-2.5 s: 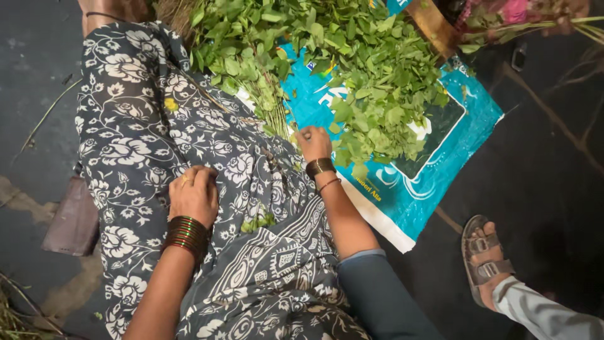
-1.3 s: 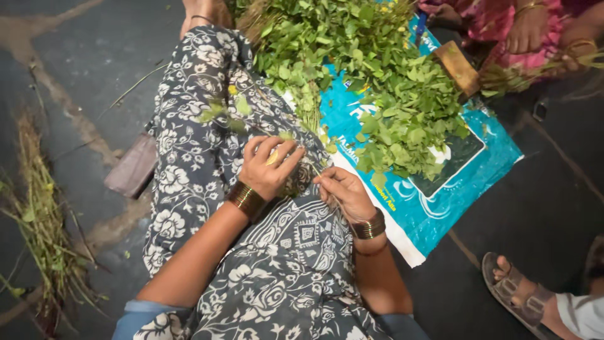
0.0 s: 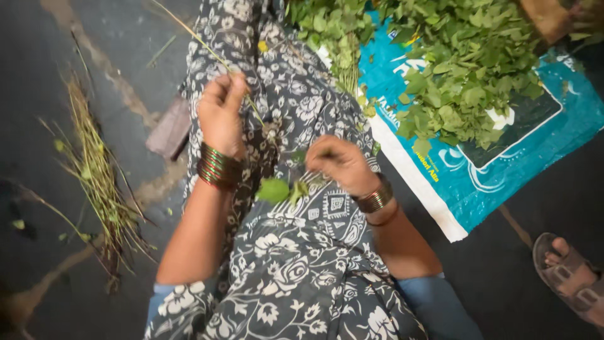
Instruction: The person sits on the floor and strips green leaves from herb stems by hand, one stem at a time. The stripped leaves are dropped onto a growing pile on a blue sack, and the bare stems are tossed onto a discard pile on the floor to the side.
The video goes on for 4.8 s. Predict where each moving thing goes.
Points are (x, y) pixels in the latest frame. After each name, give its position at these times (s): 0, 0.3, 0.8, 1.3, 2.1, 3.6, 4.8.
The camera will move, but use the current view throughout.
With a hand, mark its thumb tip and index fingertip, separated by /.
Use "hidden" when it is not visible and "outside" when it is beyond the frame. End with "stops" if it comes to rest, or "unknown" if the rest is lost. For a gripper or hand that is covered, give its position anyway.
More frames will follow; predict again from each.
leafy herb stem: (243, 92) (244, 89) (237, 87) (208, 88) (163, 73) hidden hidden
left hand: (245, 82)/(246, 79) (236, 72)/(237, 68) (228, 65)/(228, 63) (180, 52)/(182, 55) (148, 53)/(151, 55) (81, 179)/(74, 182) (281, 130)/(284, 122)
right hand: (317, 155)/(315, 153) (329, 133)/(318, 130) (279, 133)/(277, 145) (278, 154)/(273, 165) (423, 95)/(428, 89) (430, 90)/(430, 89) (361, 92)/(363, 92)

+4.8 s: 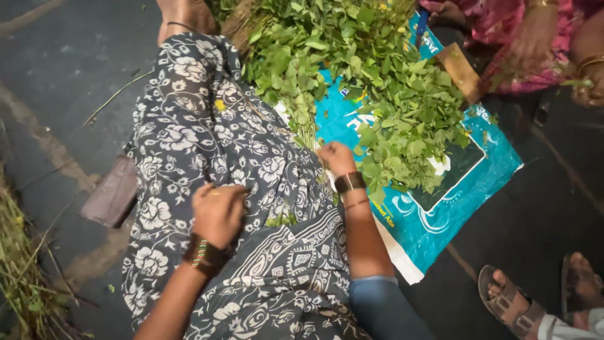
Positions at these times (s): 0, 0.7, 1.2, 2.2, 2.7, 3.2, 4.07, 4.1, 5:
leafy herb stem: hidden (272, 179) (191, 184) (151, 169) (75, 182) hidden hidden hidden hidden
left hand: (239, 197)/(242, 189) (241, 183)/(252, 172) (177, 165)/(188, 155) (135, 148)/(137, 143) (34, 162)/(41, 166) (10, 296)/(0, 297) (203, 151)/(197, 143) (203, 152)/(197, 142) (247, 181)/(245, 169)
right hand: (317, 148)/(320, 148) (324, 196)/(315, 198) (293, 200)/(283, 202) (244, 232)/(238, 240) (251, 242)/(246, 250) (387, 160)/(385, 158) (305, 138)/(312, 139) (304, 138)/(311, 139) (336, 147)/(341, 137)

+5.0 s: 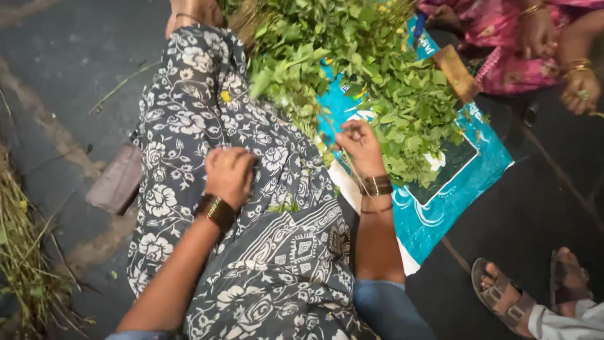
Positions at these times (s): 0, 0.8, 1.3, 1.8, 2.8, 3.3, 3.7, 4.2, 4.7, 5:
leafy herb stem: (326, 121) (182, 153) (179, 168) (215, 184) (238, 209) (160, 194) (179, 186) (153, 184) (136, 171) (155, 166)
left hand: (252, 168)/(251, 155) (158, 129)/(176, 127) (171, 152)/(188, 152) (208, 159)/(219, 161) (235, 180)/(247, 190) (151, 152)/(162, 158) (152, 143)/(167, 154) (138, 157)/(135, 155) (86, 132)/(109, 133) (101, 126)/(127, 123)
right hand: (338, 138)/(343, 129) (313, 171)/(303, 163) (284, 161)/(297, 149) (231, 218)/(233, 213) (247, 202)/(238, 209) (261, 219)/(250, 218) (276, 185)/(269, 187) (239, 224)/(236, 222) (369, 159)/(373, 149) (235, 232)/(232, 214)

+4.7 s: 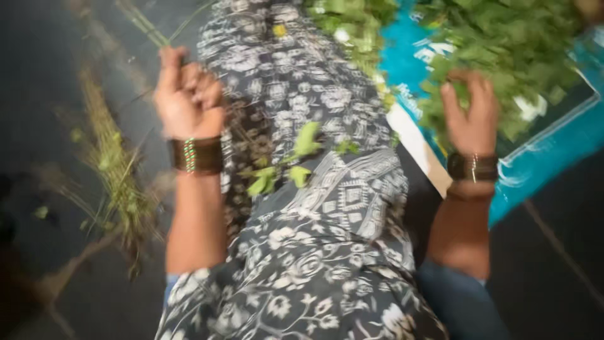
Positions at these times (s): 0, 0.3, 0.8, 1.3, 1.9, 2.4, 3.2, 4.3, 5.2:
leafy herb stem: (203, 96) (219, 90) (265, 90) (205, 93) (219, 95) (205, 97) (221, 96) (182, 97) (173, 99)
left hand: (160, 55)/(179, 57) (171, 45)/(193, 44) (257, 78)/(278, 81) (168, 61)/(190, 51) (190, 72)/(207, 63) (185, 85)/(200, 78) (197, 83)/(211, 80) (156, 91)/(168, 86) (141, 93)/(156, 86)
right hand: (446, 89)/(452, 76) (293, 157)/(290, 140) (302, 126)/(289, 132) (308, 152)/(307, 148) (269, 175)/(269, 160) (405, 83)/(404, 85) (270, 170)/(272, 158) (264, 166)/(256, 169) (274, 162)/(267, 168)

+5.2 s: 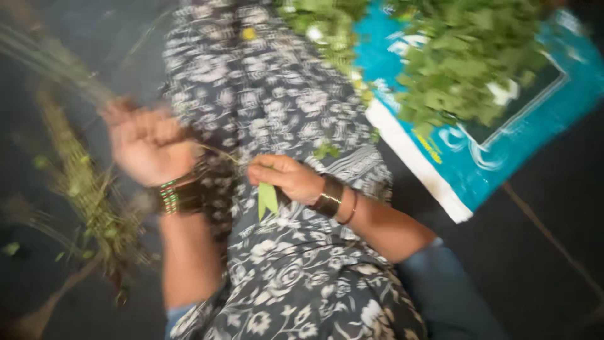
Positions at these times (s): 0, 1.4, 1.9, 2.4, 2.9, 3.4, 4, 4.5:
leafy herb stem: hidden (378, 38) (321, 103) (276, 106) hidden hidden hidden (98, 166)
left hand: (108, 114)/(124, 106) (245, 98)/(241, 75) (301, 100)/(307, 88) (269, 104)/(271, 96) (221, 96)/(219, 92) (218, 120)/(219, 121) (212, 109)/(209, 115) (96, 171)/(83, 170)
right hand: (256, 172)/(250, 179) (385, 53)/(382, 53) (361, 107)/(350, 117) (323, 132)/(301, 146) (270, 180)/(259, 179) (283, 145)/(274, 156) (306, 160)/(299, 149) (398, 79)/(398, 76)

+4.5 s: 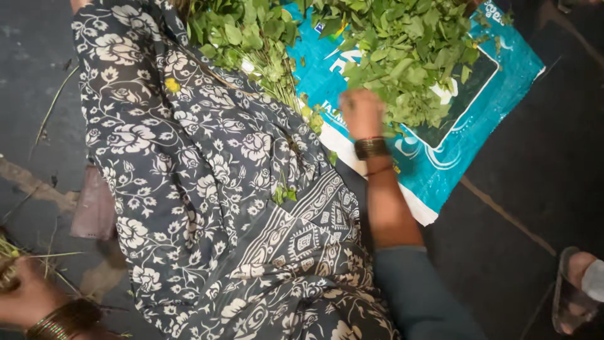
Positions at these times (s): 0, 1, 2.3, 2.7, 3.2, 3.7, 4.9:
leafy herb stem: hidden (281, 91) (174, 214) (193, 206) (157, 183) (194, 183) (191, 188)
left hand: (34, 264)/(18, 266) (161, 156)/(118, 149) (184, 216)/(184, 201) (198, 207)/(205, 196) (163, 180)/(167, 173) (183, 176)/(197, 169) (183, 188)/(210, 207)
right hand: (343, 101)/(343, 98) (301, 95)/(302, 93) (325, 168)/(312, 169) (228, 261)/(230, 203) (275, 197)/(275, 186) (237, 226)/(232, 212) (239, 225)/(243, 217)

